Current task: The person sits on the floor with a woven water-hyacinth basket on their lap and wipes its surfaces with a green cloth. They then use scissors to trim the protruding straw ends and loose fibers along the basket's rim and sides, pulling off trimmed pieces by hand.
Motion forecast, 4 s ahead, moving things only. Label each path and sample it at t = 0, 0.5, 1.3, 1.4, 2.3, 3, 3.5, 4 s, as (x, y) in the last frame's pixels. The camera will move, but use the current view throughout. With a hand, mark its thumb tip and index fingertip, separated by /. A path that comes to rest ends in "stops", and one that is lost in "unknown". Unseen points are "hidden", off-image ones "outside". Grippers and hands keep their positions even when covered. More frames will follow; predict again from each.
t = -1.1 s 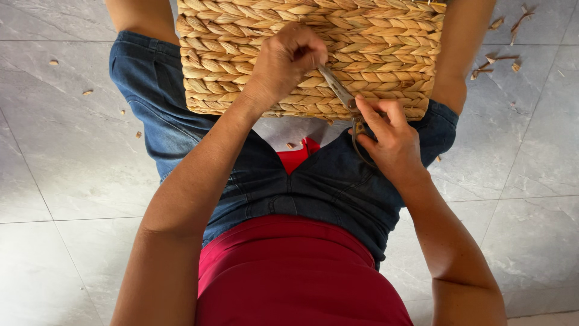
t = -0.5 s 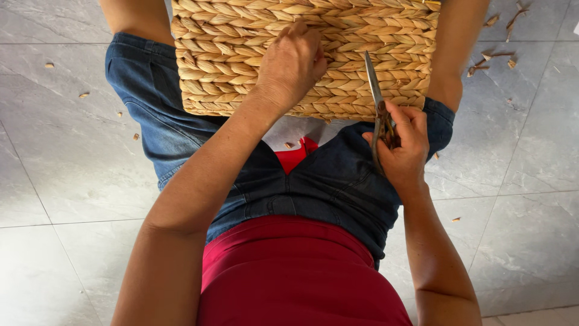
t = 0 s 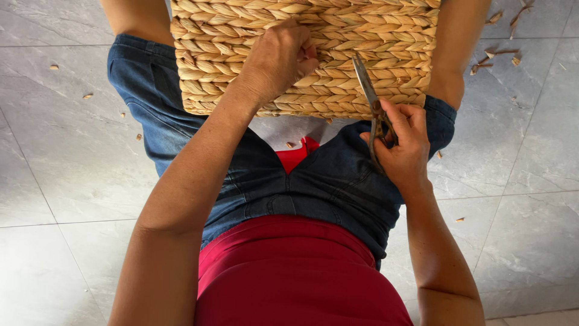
woven water-hyacinth basket: (303, 56) (303, 56) (303, 56) (303, 56) (303, 56) (303, 56) (315, 60) (298, 45)
metal scissors: (376, 110) (364, 92) (393, 85) (392, 83) (246, 83) (266, 91) (436, 77) (456, 88)
left hand: (310, 58)/(304, 56) (319, 50)/(318, 46) (337, 123)/(331, 65) (325, 124)/(329, 69) (185, 50)/(185, 45) (124, 22)/outside outside outside
right hand: (361, 134)/(382, 99) (363, 120)/(369, 83) (373, 112)/(398, 80) (372, 110)/(396, 76) (262, 116)/(249, 73) (275, 121)/(268, 81) (417, 80)/(450, 59) (450, 92)/(442, 87)

